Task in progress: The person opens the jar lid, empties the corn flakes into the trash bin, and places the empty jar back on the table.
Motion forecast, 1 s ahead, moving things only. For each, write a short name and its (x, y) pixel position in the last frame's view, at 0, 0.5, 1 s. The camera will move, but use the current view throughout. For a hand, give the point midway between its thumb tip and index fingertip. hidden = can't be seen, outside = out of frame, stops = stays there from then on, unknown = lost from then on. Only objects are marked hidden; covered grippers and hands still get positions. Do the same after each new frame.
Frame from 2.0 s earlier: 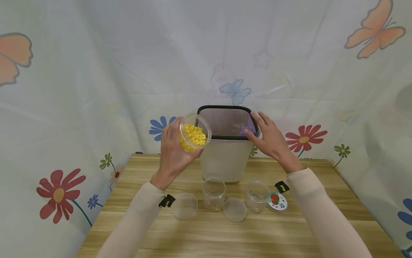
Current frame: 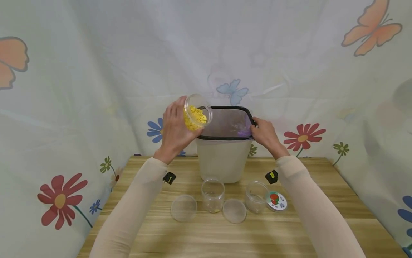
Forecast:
clear plastic jar: (196, 113) (202, 109) (206, 106)
left hand: (199, 113) (204, 109) (209, 106)

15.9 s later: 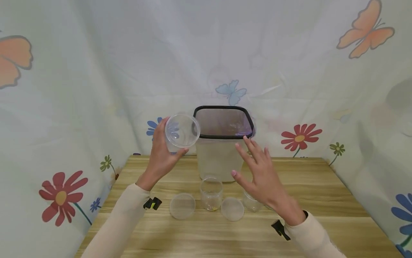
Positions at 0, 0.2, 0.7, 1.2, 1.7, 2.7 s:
clear plastic jar: (180, 133) (178, 140) (178, 153) (181, 163) (183, 169) (184, 174)
left hand: (183, 134) (181, 140) (181, 154) (183, 163) (184, 168) (185, 171)
right hand: (237, 158) (237, 163) (237, 179) (239, 186) (239, 191) (236, 197)

